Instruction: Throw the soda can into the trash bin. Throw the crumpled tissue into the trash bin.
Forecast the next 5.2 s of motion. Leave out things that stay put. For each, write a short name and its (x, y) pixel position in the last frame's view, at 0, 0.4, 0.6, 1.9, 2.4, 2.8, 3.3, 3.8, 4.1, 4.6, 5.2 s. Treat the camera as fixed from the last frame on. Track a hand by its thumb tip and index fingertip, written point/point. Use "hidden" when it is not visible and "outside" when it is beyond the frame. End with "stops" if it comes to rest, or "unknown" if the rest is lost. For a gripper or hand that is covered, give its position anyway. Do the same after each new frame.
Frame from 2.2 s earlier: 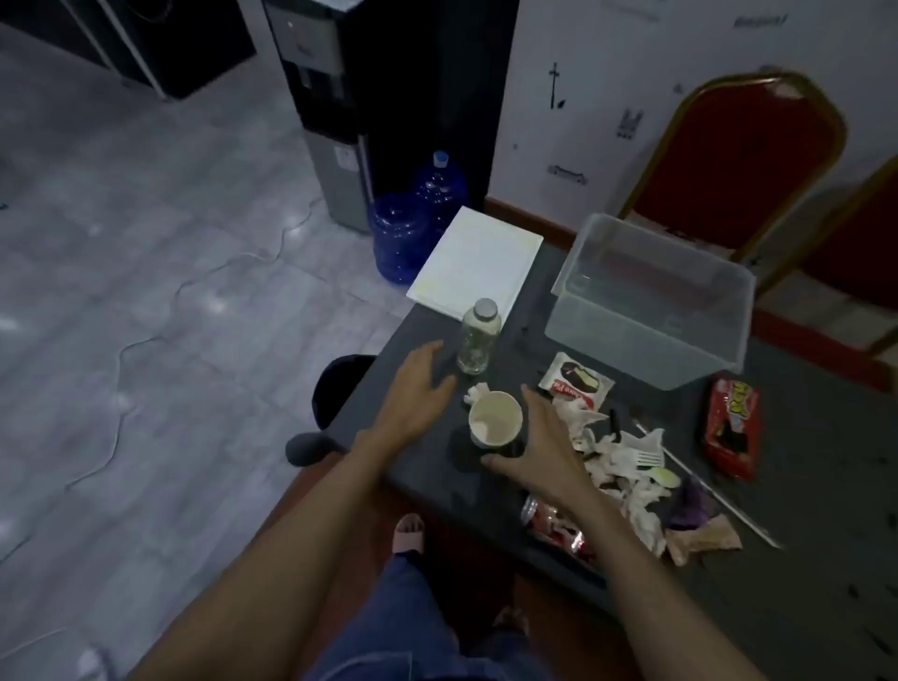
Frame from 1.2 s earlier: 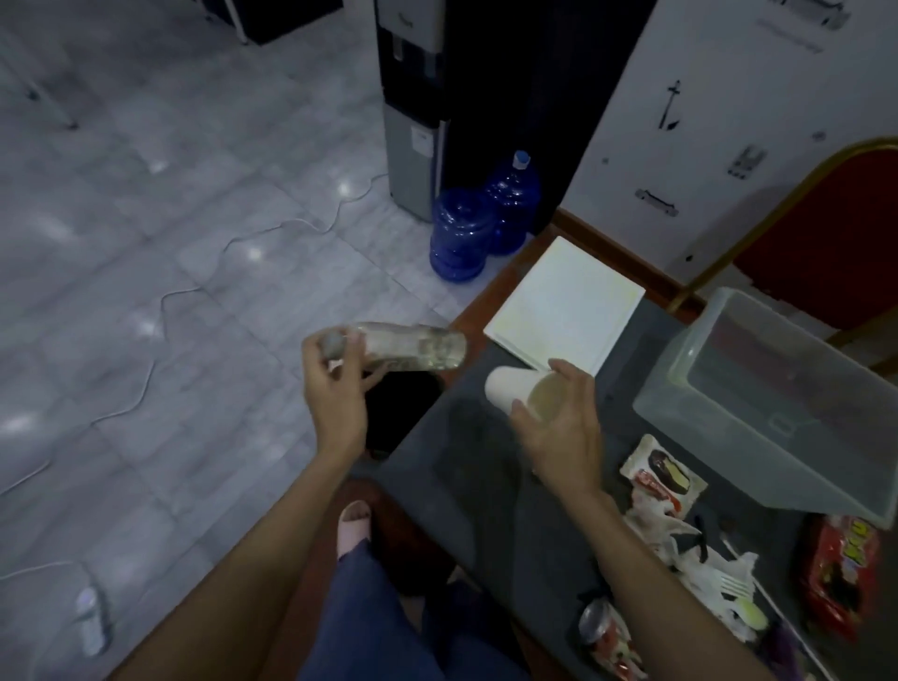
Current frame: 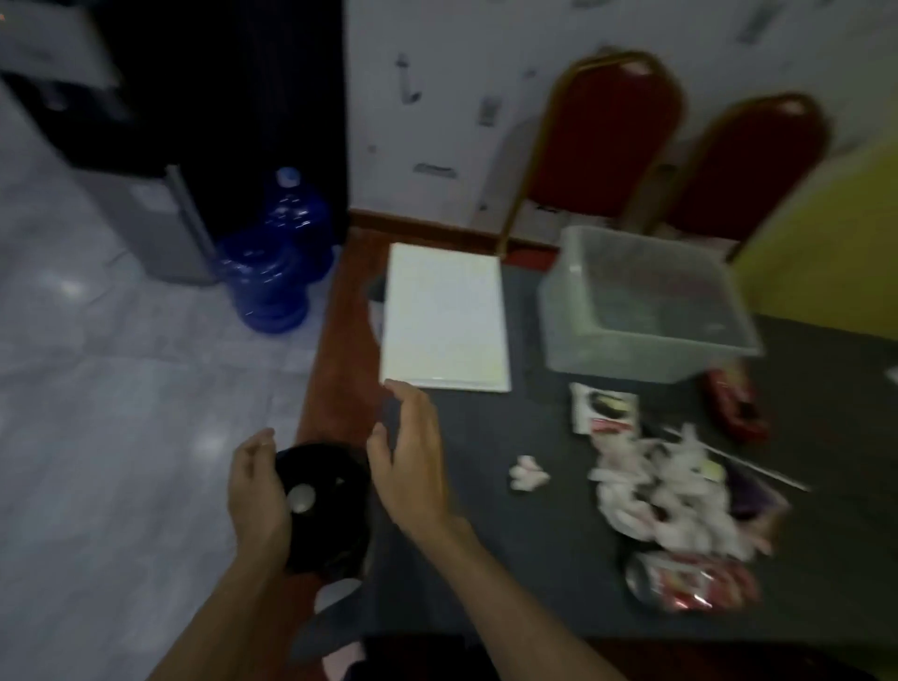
red soda can: (692, 583) (692, 583) (692, 583) (330, 491) (325, 529) stops
small crumpled tissue wad: (528, 475) (528, 475) (528, 475) (528, 475) (528, 475) (532, 475) (537, 475) (655, 489) (628, 463) (633, 484) (638, 501)
large bunch of crumpled tissues: (671, 494) (671, 494) (671, 494) (671, 494) (671, 494) (671, 494) (671, 494) (675, 509) (671, 517) (682, 518) (694, 536)
left hand: (267, 440)/(272, 427) (598, 466)/(594, 438) (693, 534)/(683, 491) (253, 523)/(266, 522) (212, 522)/(226, 511) (374, 509)/(382, 486) (541, 483)/(534, 478) (667, 524)/(663, 447) (638, 488)/(631, 456) (637, 490)/(636, 488) (644, 505)/(642, 504)
right hand: (383, 421)/(390, 379) (705, 455)/(713, 418) (750, 509)/(740, 466) (312, 522)/(321, 472) (295, 504)/(302, 463) (503, 491)/(494, 460) (727, 507)/(710, 484) (714, 482)/(699, 451) (698, 495)/(687, 473) (715, 465)/(698, 436) (741, 570)/(731, 525)

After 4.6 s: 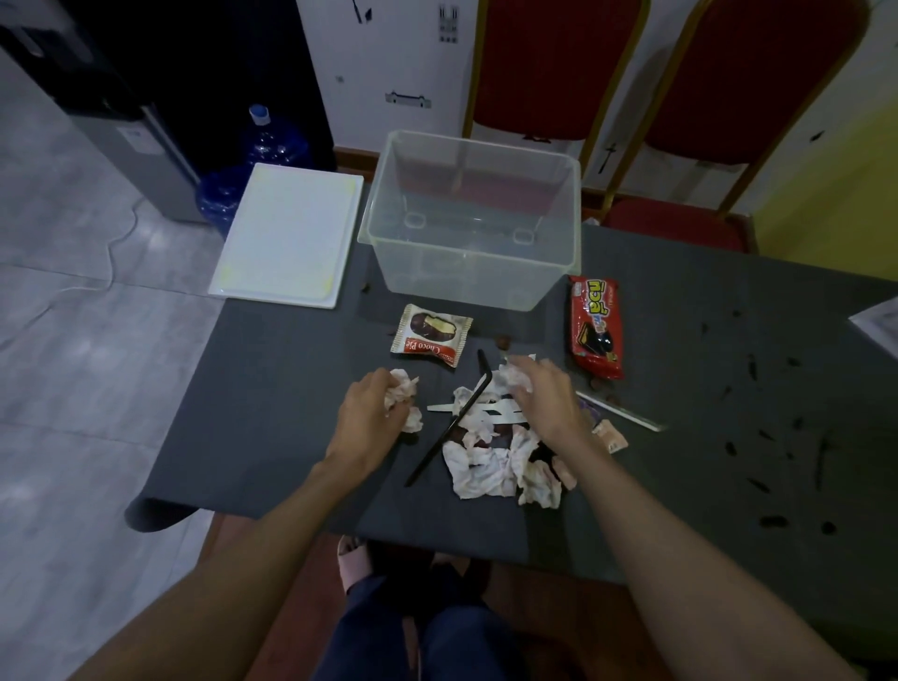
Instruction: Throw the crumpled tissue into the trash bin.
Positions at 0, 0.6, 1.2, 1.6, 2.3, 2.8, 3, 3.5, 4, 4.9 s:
small crumpled tissue wad: (403, 396) (399, 412) (394, 415) (390, 417) (387, 412) (387, 414) (380, 417) (328, 401) (81, 394) (185, 423)
large bunch of crumpled tissues: (498, 442) (491, 459) (504, 430) (476, 434) (513, 425) (486, 483) (486, 473) (440, 425) (104, 359) (208, 421)
left hand: (402, 401)/(395, 398) (401, 414)/(394, 412) (395, 420)/(388, 415) (393, 421)/(386, 416) (388, 415)/(381, 407) (386, 420)/(382, 410) (379, 423)/(375, 413) (326, 407)/(321, 398) (72, 390)/(71, 395) (161, 415)/(182, 420)
right hand: (517, 388)/(509, 359) (492, 485)/(504, 444) (532, 421)/(514, 404) (490, 426)/(492, 407) (509, 418)/(520, 407) (486, 491)/(467, 470) (503, 468)/(475, 448) (431, 418)/(422, 415) (121, 352)/(117, 354) (195, 378)/(204, 377)

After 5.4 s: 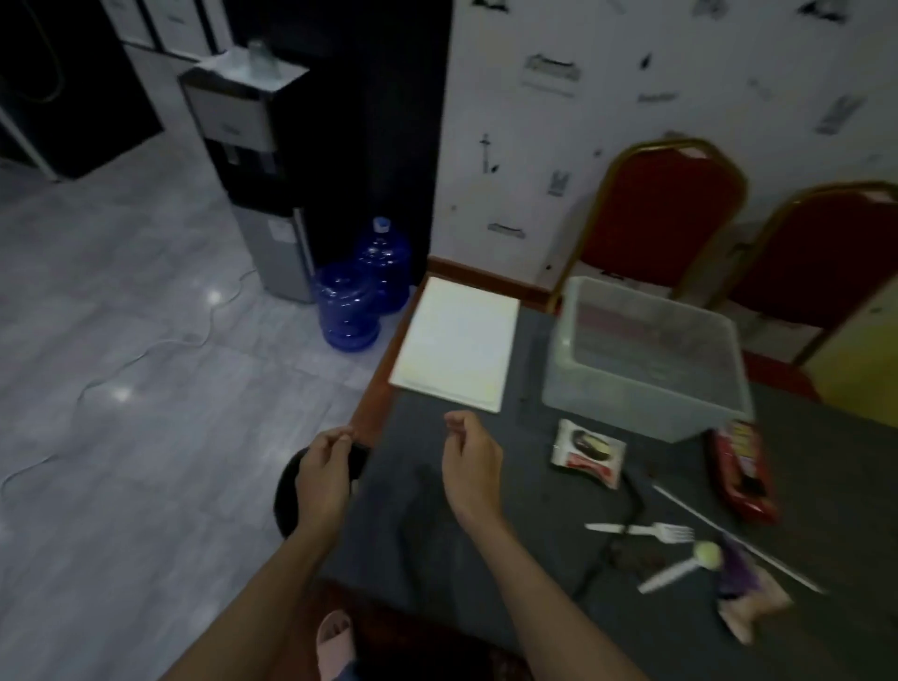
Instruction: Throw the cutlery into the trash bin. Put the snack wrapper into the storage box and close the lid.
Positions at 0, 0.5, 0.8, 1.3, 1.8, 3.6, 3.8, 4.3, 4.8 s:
white plastic fork: (645, 531) (645, 531) (645, 531) (670, 538) (654, 545) hidden hidden hidden hidden
white plastic spoon: (683, 566) (683, 566) (683, 566) (690, 580) (682, 598) (320, 486) (320, 486) hidden hidden
black bendy straw: (615, 541) (630, 534) (630, 533) (665, 517) (645, 524) hidden hidden hidden hidden
white wrapped straw: (738, 538) (738, 538) (741, 548) (728, 555) (712, 566) (331, 465) (331, 465) hidden hidden
left hand: (348, 439)/(359, 433) (618, 572)/(610, 569) (612, 560)/(613, 562) (625, 532)/(630, 522) (608, 550)/(623, 530) (319, 395)/(331, 405) (277, 448)/(286, 447) (414, 392)/(418, 387) (630, 377)/(610, 363)
right hand: (457, 441)/(445, 423) (731, 526)/(723, 512) (735, 533)/(726, 516) (748, 596)/(727, 563) (714, 607)/(713, 591) (330, 455)/(335, 447) (327, 438)/(324, 428) (528, 417)/(508, 395) (804, 431)/(777, 406)

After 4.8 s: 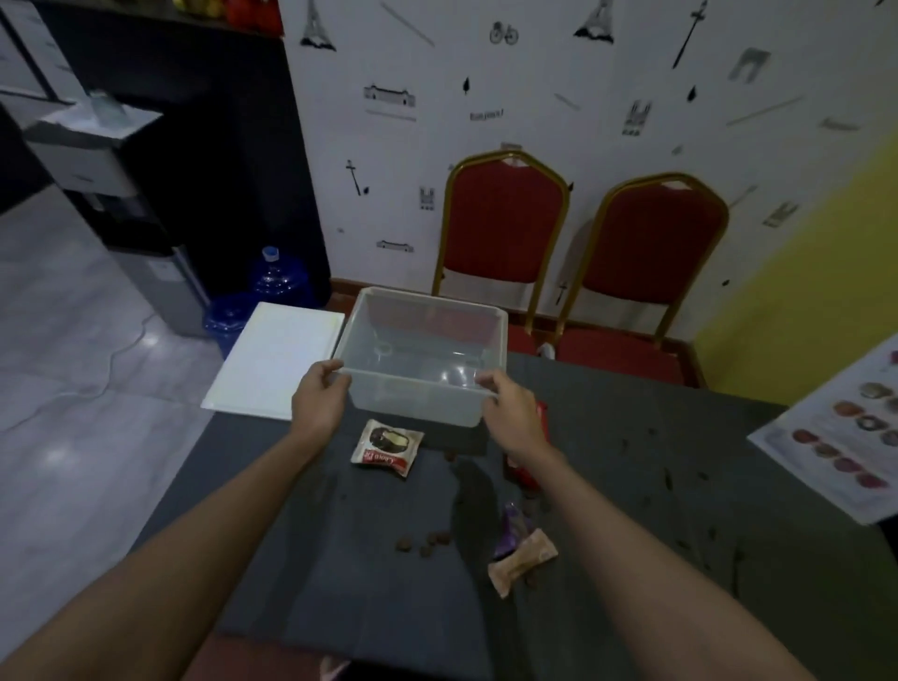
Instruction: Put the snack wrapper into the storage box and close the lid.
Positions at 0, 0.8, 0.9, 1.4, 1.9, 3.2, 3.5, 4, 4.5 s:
clear plastic storage box: (422, 355) (436, 375) (441, 384) stops
white Choco Pie packet: (387, 448) (387, 448) (387, 448) (395, 479) (404, 480) (407, 398) (398, 389) (409, 367) (426, 365)
red snack packet: (530, 456) (530, 456) (530, 456) (530, 456) (528, 446) (455, 391) stops
left hand: (344, 374)/(340, 363) (352, 379)/(351, 376) (356, 390)/(355, 386) (376, 461)/(344, 472) (403, 485)/(375, 481) (404, 391)/(407, 374) (408, 418)/(412, 382) (409, 387)/(404, 366) (421, 371)/(419, 352)
right hand: (493, 399)/(478, 381) (509, 408)/(515, 390) (515, 422)/(520, 404) (549, 439)/(559, 432) (533, 445)/(540, 446) (470, 379)/(468, 370) (468, 412)/(456, 377) (471, 408)/(466, 381) (465, 404)/(466, 387)

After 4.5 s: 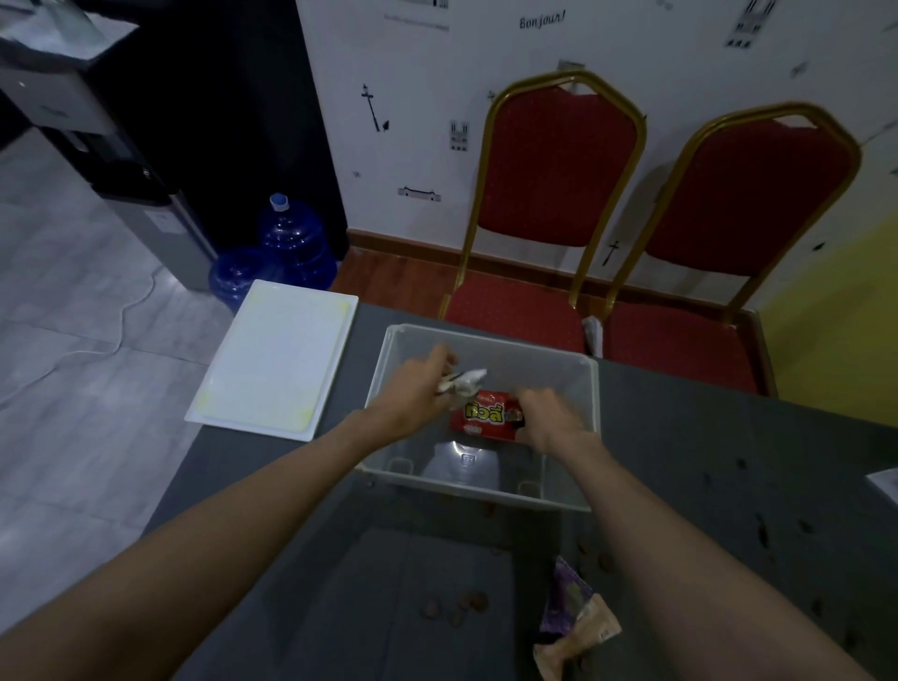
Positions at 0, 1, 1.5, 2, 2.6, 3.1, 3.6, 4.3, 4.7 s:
white Choco Pie packet: (462, 383) (427, 409) stops
purple snack wrapper: (565, 595) (565, 595) (565, 595) (574, 584) (491, 498) (455, 466) (431, 444) (419, 449) (419, 449)
tan snack wrapper: (578, 637) (578, 637) (578, 637) (575, 638) (564, 644) (503, 419) (492, 472) (485, 469) (485, 469)
left hand: (455, 394)/(453, 367) (419, 436)/(440, 389) (431, 406)/(448, 397) (610, 652)/(582, 620) (489, 553)/(496, 542) (434, 450)/(429, 446) (421, 451)/(410, 438) (333, 381)/(352, 372) (196, 390)/(177, 389)
right hand: (511, 430)/(511, 404) (509, 428)/(504, 390) (589, 450)/(574, 422) (624, 671)/(594, 636) (598, 654)/(581, 616) (542, 430)/(529, 436) (519, 460)/(516, 450) (485, 360)/(478, 340) (291, 367)/(282, 349)

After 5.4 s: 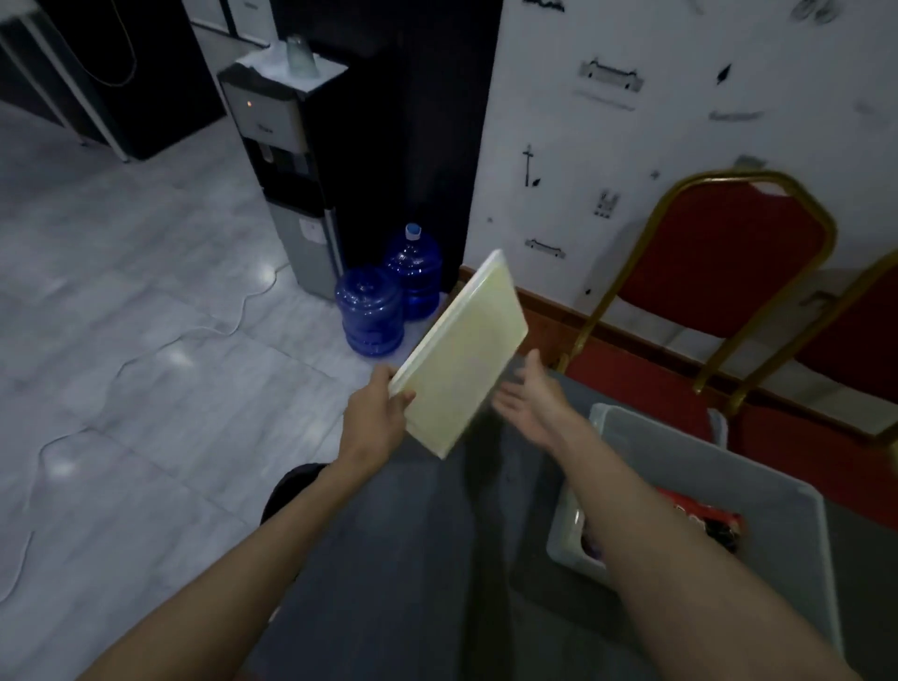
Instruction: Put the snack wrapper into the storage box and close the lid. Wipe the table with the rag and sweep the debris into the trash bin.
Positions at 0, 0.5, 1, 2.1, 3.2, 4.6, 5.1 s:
clear plastic storage box: (695, 527) (695, 527) (695, 527) (594, 400) (581, 433) hidden hidden
white rectangular box lid: (460, 352) (717, 448) (743, 543) (610, 372) (595, 402) hidden hidden
left hand: (407, 389)/(404, 381) (602, 495)/(617, 454) (640, 575)/(633, 485) (486, 344)/(488, 349) (763, 480)/(772, 446) outside outside
right hand: (527, 352)/(505, 369) (824, 474)/(830, 458) (846, 580)/(850, 552) (679, 412)/(672, 408) outside outside outside

